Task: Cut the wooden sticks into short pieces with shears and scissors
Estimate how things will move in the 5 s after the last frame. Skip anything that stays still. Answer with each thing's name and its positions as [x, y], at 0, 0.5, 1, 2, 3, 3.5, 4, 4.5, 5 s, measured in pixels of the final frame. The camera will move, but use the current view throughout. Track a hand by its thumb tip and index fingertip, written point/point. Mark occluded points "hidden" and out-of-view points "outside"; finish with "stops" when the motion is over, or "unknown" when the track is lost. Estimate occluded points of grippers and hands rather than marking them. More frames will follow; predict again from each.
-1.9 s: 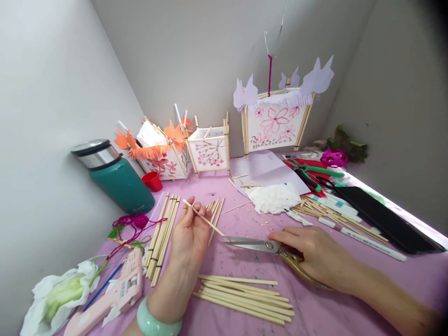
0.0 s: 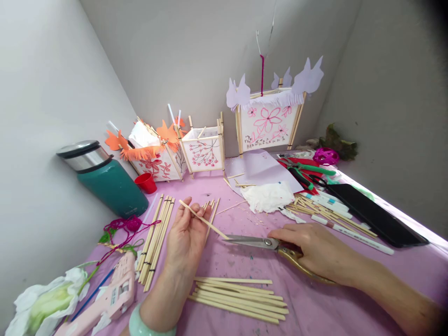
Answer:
gold-handled scissors: [270, 245] [277, 219] [273, 224] [275, 212] [265, 226] [262, 231] [262, 233] [268, 224] [265, 228]
thin wooden stick: [204, 220] [214, 213] [265, 248] [230, 222] [225, 232] [227, 228] [228, 226] [227, 228] [226, 224]
left hand: [189, 206]/[189, 203] [194, 207]/[206, 209] [234, 222]/[234, 233] [217, 231]/[218, 232] [232, 238]/[231, 241] [228, 238]/[230, 242] [232, 236]/[231, 241] [232, 235]/[230, 237] [226, 231]/[219, 221]
right hand: [289, 245]/[268, 243] [309, 224]/[280, 211] [306, 227]/[275, 213] [289, 232]/[275, 209] [290, 239]/[266, 223] [287, 243]/[261, 229] [290, 241]/[263, 228] [289, 238]/[267, 222] [288, 241]/[265, 225]

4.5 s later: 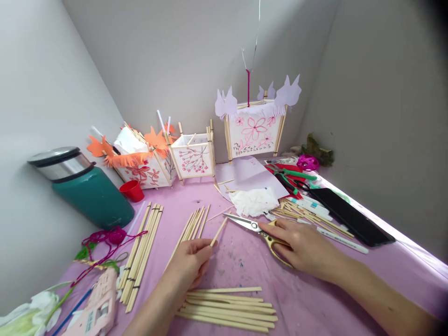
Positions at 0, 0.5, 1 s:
left hand: [222, 244]/[220, 245] [215, 240]/[209, 229] [208, 243]/[198, 217]

